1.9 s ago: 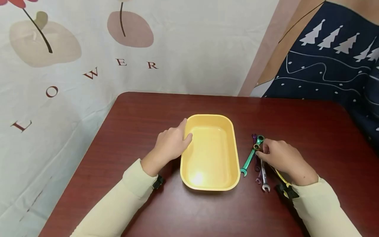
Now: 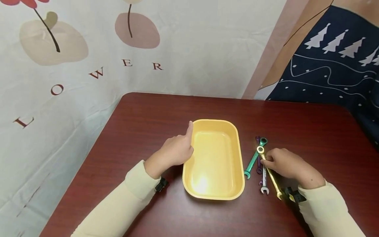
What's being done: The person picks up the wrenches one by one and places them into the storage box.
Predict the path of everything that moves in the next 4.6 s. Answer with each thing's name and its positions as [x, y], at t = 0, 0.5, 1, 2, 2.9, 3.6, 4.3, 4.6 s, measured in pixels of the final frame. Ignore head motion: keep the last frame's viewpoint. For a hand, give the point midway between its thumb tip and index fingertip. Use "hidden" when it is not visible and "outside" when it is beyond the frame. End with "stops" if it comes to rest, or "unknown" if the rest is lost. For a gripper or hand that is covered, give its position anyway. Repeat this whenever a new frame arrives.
gold wrench: [270, 173] [270, 173] [266, 168] [259, 161] [249, 160] [230, 157] [215, 160] [213, 163]
right hand: [262, 165] [262, 166] [260, 160] [255, 150] [245, 152] [228, 149] [212, 151] [210, 153]

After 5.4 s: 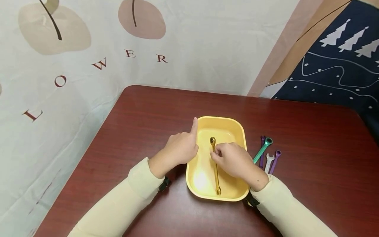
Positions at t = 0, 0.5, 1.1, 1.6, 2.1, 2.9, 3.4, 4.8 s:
right hand: [211, 157] [212, 161] [213, 163] [215, 167] [213, 163] [214, 161] [211, 160] [234, 143]

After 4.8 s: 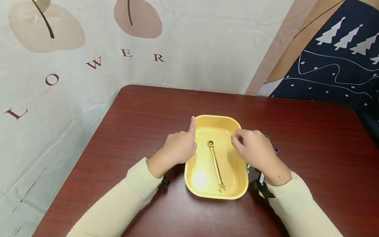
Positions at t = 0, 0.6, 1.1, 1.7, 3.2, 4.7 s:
right hand: [233, 141] [247, 138] [254, 142] [255, 148] stops

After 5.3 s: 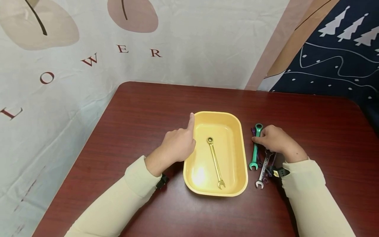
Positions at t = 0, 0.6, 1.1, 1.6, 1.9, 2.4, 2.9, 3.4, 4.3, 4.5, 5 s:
green wrench: [256, 147] [255, 146] [254, 147] [254, 146] [255, 144] [255, 141] [256, 138] [258, 136] [253, 134] [250, 135] [246, 138]
right hand: [253, 144] [251, 142] [250, 143] [249, 140] [250, 138] [251, 135] [252, 133] [252, 130] [249, 129] [246, 130] [241, 132]

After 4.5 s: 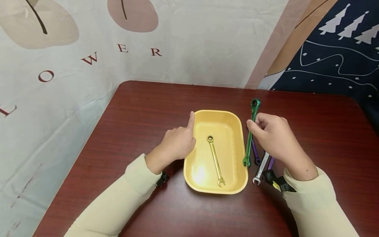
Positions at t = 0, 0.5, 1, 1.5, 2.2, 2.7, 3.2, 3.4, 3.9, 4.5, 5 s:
green wrench: [250, 134] [246, 136] [239, 140] [233, 144] [225, 149] [222, 151] [221, 153] [222, 154] [221, 154] [223, 157] [223, 160]
right hand: [247, 128] [241, 131] [234, 134] [230, 138] [223, 142] [219, 145] [217, 146] [218, 147] [216, 148] [216, 151] [218, 152]

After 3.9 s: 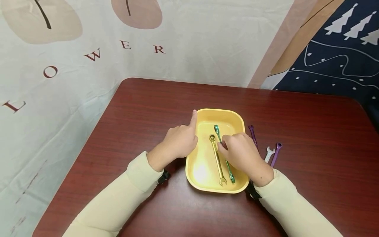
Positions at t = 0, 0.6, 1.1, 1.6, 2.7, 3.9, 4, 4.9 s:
right hand: [219, 147] [220, 150] [221, 152] [221, 152] [219, 144] [242, 124] [243, 123] [248, 128]

